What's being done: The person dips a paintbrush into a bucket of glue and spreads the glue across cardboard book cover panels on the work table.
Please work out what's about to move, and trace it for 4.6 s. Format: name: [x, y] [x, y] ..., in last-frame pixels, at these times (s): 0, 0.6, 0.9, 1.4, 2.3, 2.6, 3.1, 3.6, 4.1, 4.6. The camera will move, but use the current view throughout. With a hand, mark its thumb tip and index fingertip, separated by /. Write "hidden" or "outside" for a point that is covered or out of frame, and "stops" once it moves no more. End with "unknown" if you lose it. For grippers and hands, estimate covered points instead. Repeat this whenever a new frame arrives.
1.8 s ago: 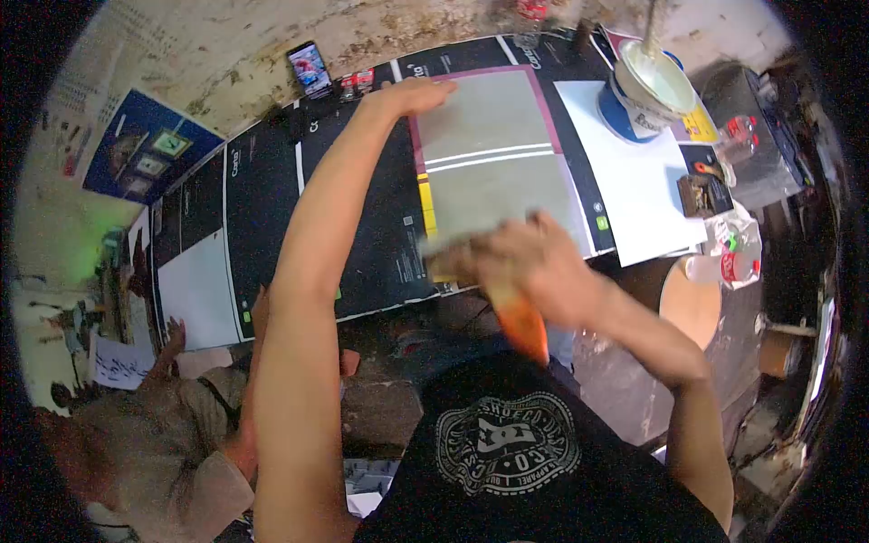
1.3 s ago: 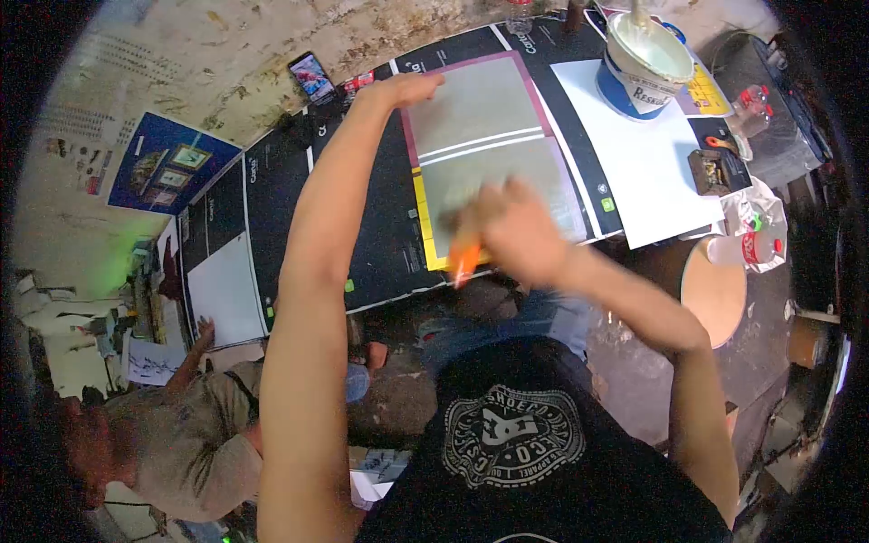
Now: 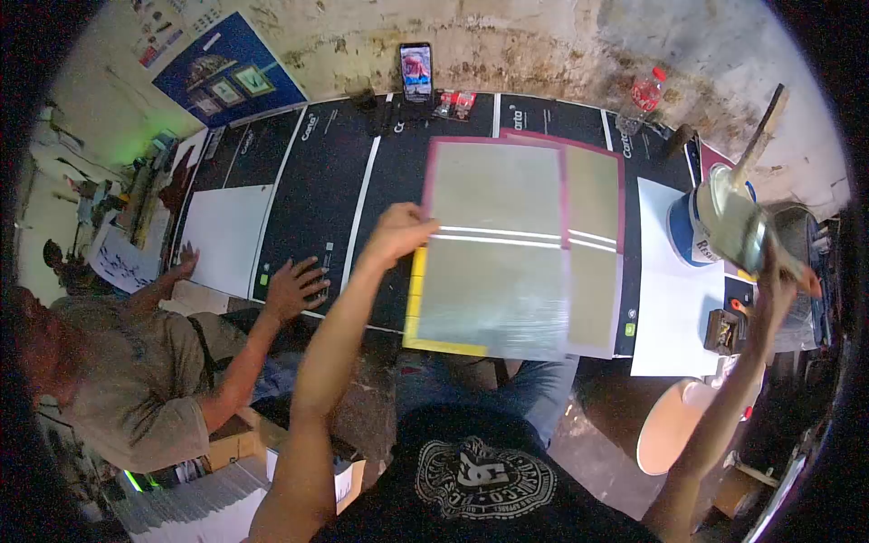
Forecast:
orange-handled paintbrush: [769, 252] [798, 210] [748, 195] [752, 193] [599, 185] [649, 235] [585, 281] [593, 216] [644, 147] [571, 167]
maroon and yellow edged book cover panel: [494, 239] [351, 245] [215, 233] stops
left hand: [434, 224]/[424, 225] [313, 239]/[295, 233] [317, 254]/[297, 226] [362, 383]/[351, 351] [497, 289]/[486, 267] [478, 286]/[471, 262] [461, 289]/[465, 268] [497, 285]/[483, 270] stops
right hand: [769, 249]/[768, 236] [811, 208]/[808, 210] [748, 186]/[754, 200] [751, 169]/[757, 190] [597, 172]/[610, 199] [640, 223]/[647, 220] [586, 280]/[596, 275] [599, 231]/[593, 221] [638, 147]/[647, 138] [576, 163]/[579, 146]

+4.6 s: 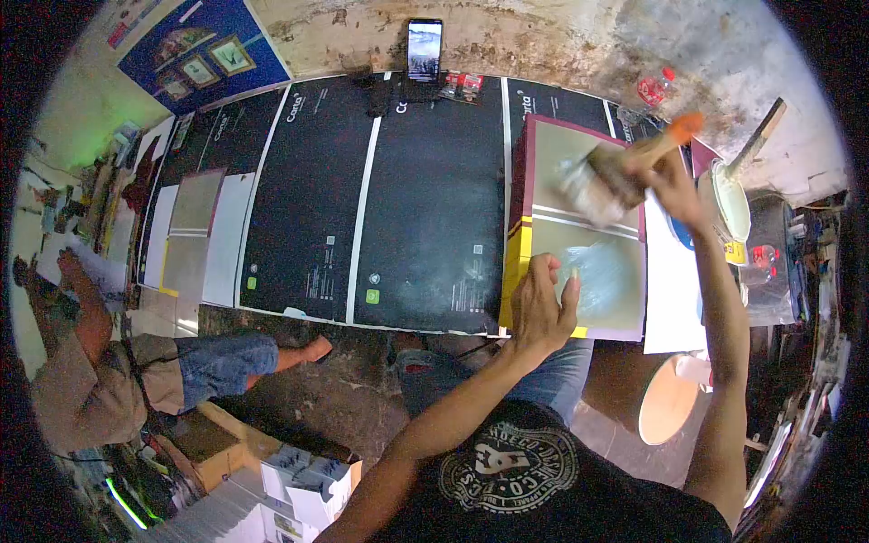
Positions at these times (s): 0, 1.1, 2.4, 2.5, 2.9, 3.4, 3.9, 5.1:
orange-handled paintbrush: [627, 163] [665, 134] [630, 101] [631, 128] [669, 134] [680, 195] [634, 230] [661, 194]
left hand: [572, 277]/[555, 263] [570, 274]/[554, 267] [572, 283]/[557, 269] [567, 284]/[554, 269] [569, 282]/[555, 269] [568, 281]/[552, 270] [546, 274]/[539, 268] [572, 280]/[553, 265]
right hand: [635, 160]/[635, 144] [665, 132]/[668, 126] [628, 102]/[625, 94] [629, 127]/[622, 123] [660, 132]/[661, 134] [669, 182]/[666, 179] [626, 224]/[634, 225] [657, 193]/[662, 189]

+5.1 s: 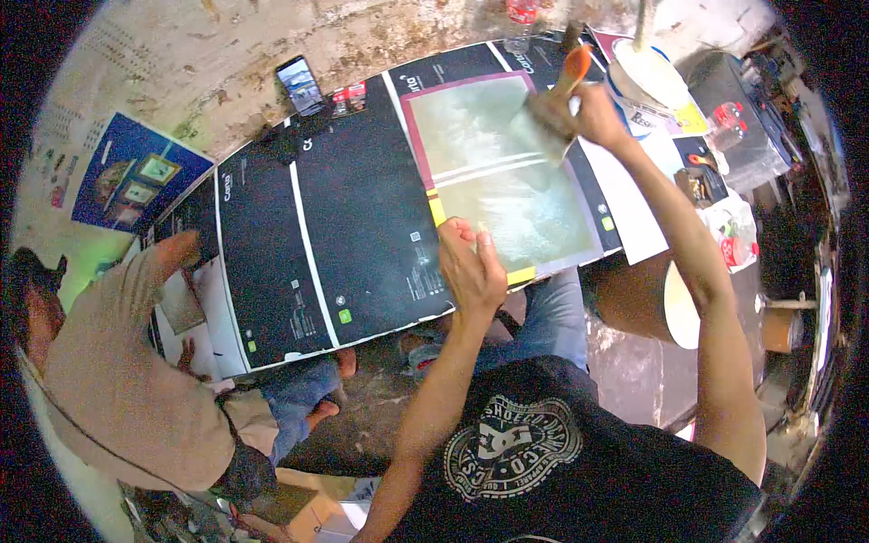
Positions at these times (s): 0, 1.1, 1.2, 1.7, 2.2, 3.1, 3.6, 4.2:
orange-handled paintbrush: [557, 103] [408, 217] [444, 198] [475, 188] [481, 179] [494, 249] [481, 265] [506, 346]
left hand: [485, 232]/[464, 225] [504, 63]/[485, 99] [502, 63]/[483, 98] [500, 65]/[484, 90] [499, 70]/[483, 87] [505, 66]/[490, 70] [502, 64]/[490, 81] [500, 63]/[481, 77]
right hand: [550, 105]/[557, 98] [427, 219]/[406, 206] [449, 205]/[425, 194] [476, 199]/[457, 175] [485, 202]/[467, 182] [501, 255]/[475, 229] [501, 278]/[480, 257] [521, 351]/[499, 336]

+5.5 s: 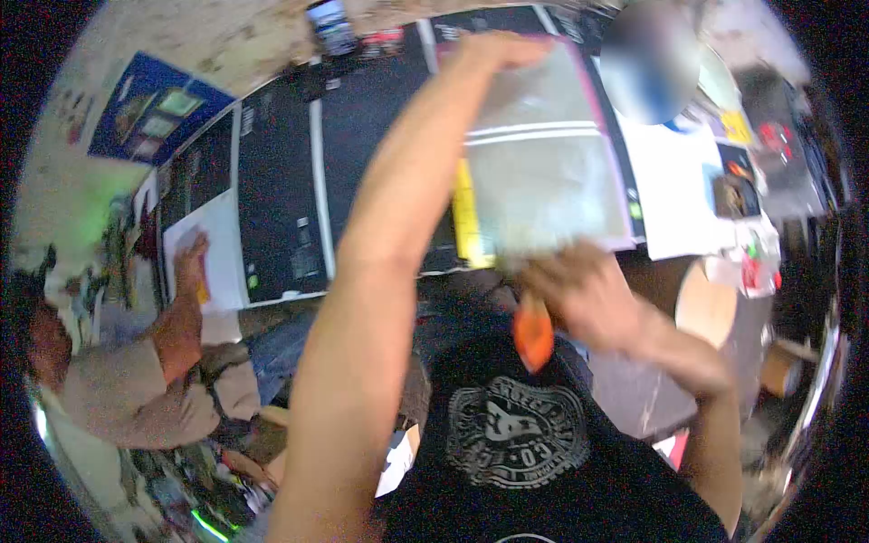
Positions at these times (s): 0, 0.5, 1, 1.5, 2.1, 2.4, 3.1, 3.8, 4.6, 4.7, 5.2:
orange-handled paintbrush: [532, 296] [513, 342] [643, 268] [725, 245] [617, 17] [595, 24] outside [474, 18] [720, 141] [681, 143] [726, 224]
maroon and yellow edged book cover panel: [538, 134] [534, 133] [535, 134] [535, 137] [513, 133] [517, 130] [519, 128] [519, 128] [532, 131] [530, 131] [525, 131]
left hand: [551, 44]/[525, 34] [543, 42]/[526, 36] [541, 43]/[523, 38] [546, 47]/[509, 43] [538, 222]/[508, 194] [536, 226]/[506, 196] [540, 221]/[506, 191] [535, 225]/[505, 195] [468, 133]/[438, 136] [466, 129]/[439, 135] [454, 128]/[451, 137]
right hand: [546, 293]/[527, 271] [536, 351]/[510, 327] [655, 273]/[640, 255] [694, 275]/[684, 253] [618, 24]/[621, 16] [610, 22]/[609, 10] [486, 1]/outside [476, 38]/[470, 21] [714, 132]/[724, 137] [678, 129]/[695, 117] [723, 210]/[750, 187]

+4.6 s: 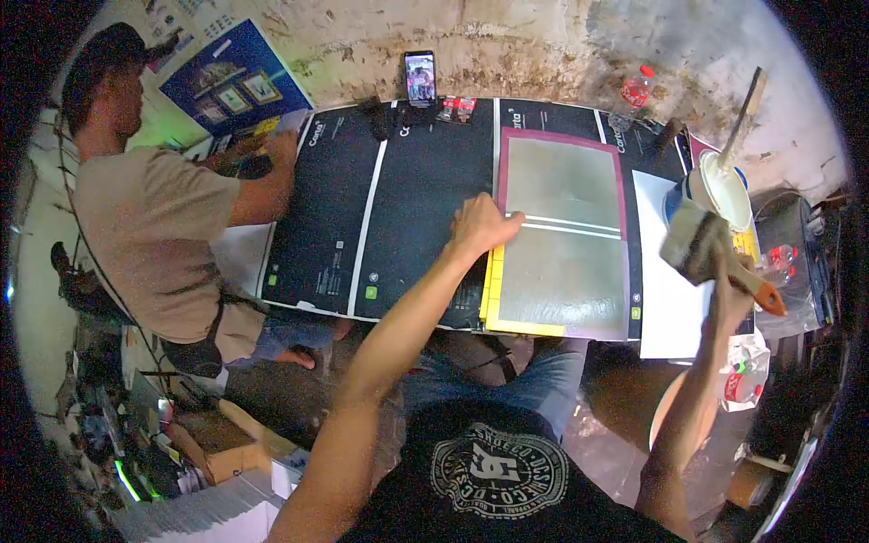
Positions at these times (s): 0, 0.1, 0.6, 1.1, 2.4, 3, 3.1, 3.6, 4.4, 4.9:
orange-handled paintbrush: [720, 258] [683, 256] [710, 328] [672, 368] [758, 179] [746, 178] [743, 176] [722, 125] [588, 243] [583, 182]
maroon and yellow edged book cover panel: [565, 227] [564, 228] [563, 228] [561, 227] [342, 261] [232, 229] stops
left hand: [513, 215]/[487, 210] [513, 211]/[488, 209] [503, 208]/[498, 215] [499, 210]/[495, 216] [295, 251]/[289, 240] [372, 296]/[361, 266] [400, 308]/[397, 273] [445, 277]/[457, 248] [498, 253]/[496, 232] [502, 250]/[496, 228]
right hand: [715, 250]/[724, 255] [683, 244]/[700, 235] [710, 316]/[738, 298] [673, 358]/[698, 335] [768, 166]/[767, 176] [752, 146]/[755, 165] [737, 150]/[744, 169] [701, 114]/[707, 93] [576, 232]/[584, 239] [591, 193]/[582, 185]

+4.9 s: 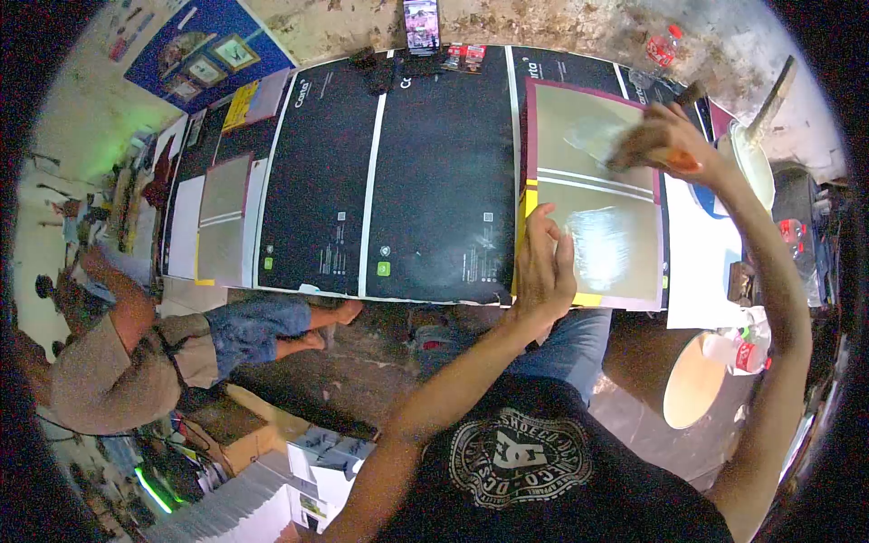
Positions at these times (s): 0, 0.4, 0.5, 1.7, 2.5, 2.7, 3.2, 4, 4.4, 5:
orange-handled paintbrush: [638, 155] [691, 197] [642, 227] [632, 122] [634, 152] [708, 152] [686, 76] [592, 64] [575, 70] [619, 43]
left hand: [561, 233]/[548, 203] [543, 237]/[541, 209] [547, 239]/[542, 211] [564, 236]/[555, 214] [568, 236]/[554, 212] [574, 239]/[558, 218] stops
right hand: [647, 168]/[636, 157] [671, 184]/[674, 179] [634, 216]/[642, 221] [627, 139]/[620, 122] [625, 146]/[632, 150] [695, 138]/[704, 144] [686, 79]/[687, 73] [594, 67]/[589, 57] [576, 63]/[570, 54] [619, 50]/[615, 45]

